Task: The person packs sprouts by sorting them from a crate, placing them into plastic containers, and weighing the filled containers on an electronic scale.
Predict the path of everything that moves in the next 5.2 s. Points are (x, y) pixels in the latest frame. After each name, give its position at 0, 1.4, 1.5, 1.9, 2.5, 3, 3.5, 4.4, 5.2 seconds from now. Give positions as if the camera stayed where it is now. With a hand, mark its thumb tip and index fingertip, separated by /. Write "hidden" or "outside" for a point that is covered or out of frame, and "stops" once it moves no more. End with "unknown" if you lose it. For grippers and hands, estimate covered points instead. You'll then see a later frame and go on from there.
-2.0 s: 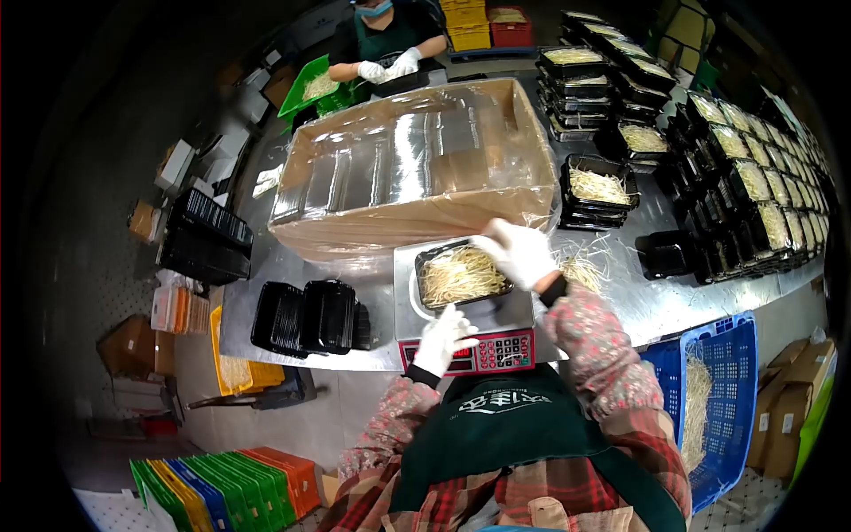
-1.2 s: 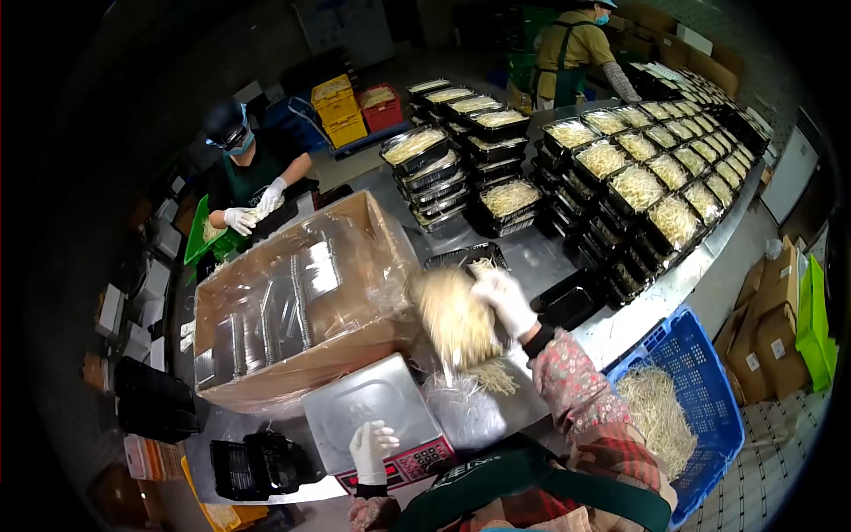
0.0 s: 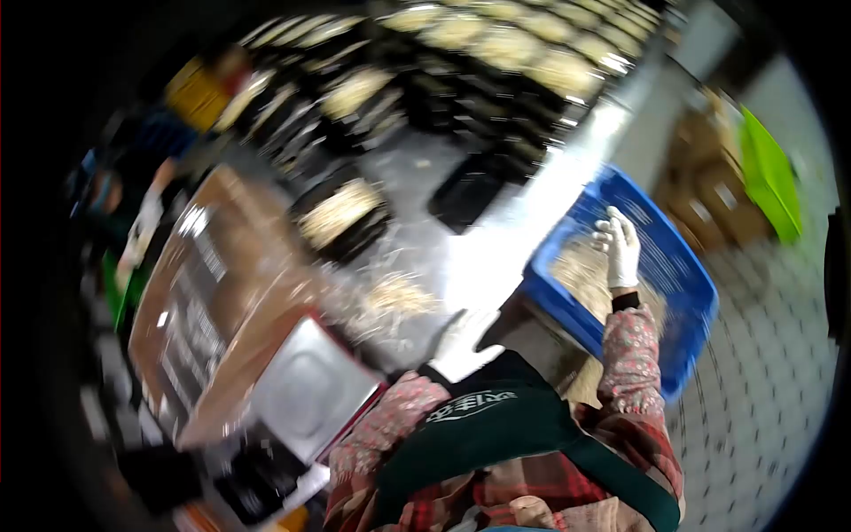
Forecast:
handful of pale bean sprouts: hidden hidden hidden hidden hidden hidden hidden (620, 310) (619, 286)
left hand: (499, 348)/(494, 313) (552, 271)/(526, 270) (572, 265)/(547, 264) (614, 265)/(611, 269) (583, 270)/(578, 270) (588, 269)/(586, 265) (626, 293)/(613, 299) (616, 320)/(614, 298) (611, 289)/(608, 278)
right hand: (614, 222)/(610, 213) (628, 282)/(629, 273) (615, 277)/(616, 268) (627, 270)/(623, 259) (631, 285)/(629, 291) (647, 284)/(647, 287) (641, 273)/(638, 255) (627, 322)/(629, 304) (633, 296)/(629, 283)

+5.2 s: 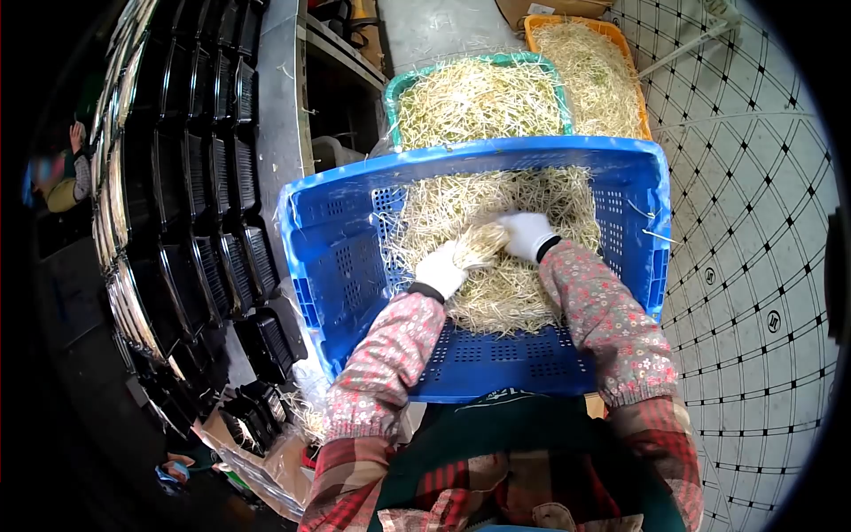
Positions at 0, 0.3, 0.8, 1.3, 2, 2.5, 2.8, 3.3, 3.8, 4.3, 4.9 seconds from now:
black plastic container of sprouts: (241, 428) (241, 428) (241, 428) (241, 428) (241, 428) (241, 428) (241, 428) (244, 430) (249, 451) (306, 490) (329, 502)
handful of pale bean sprouts: (481, 243) (480, 203) (487, 220) (483, 204) (466, 257) (481, 270) (477, 278) (468, 267) (426, 277) (299, 508) (311, 503)
left hand: (468, 267)/(457, 249) (464, 290)/(466, 261) (476, 244)/(462, 189) (467, 258)/(464, 213) (390, 308)/(383, 283) (319, 397)/(310, 392) (294, 421)/(287, 422) (256, 453)/(263, 450) (268, 477)/(262, 472) (318, 506)/(313, 501) (326, 508)/(314, 508)
right hand: (512, 237)/(499, 215) (501, 221)/(497, 185) (512, 242)/(502, 196) (505, 214)/(497, 193) (481, 275)/(477, 235) (484, 278)/(468, 226) (483, 284)/(469, 231) (485, 283)/(470, 229) (450, 295)/(431, 260) (296, 504)/(287, 503) (338, 507)/(319, 506)

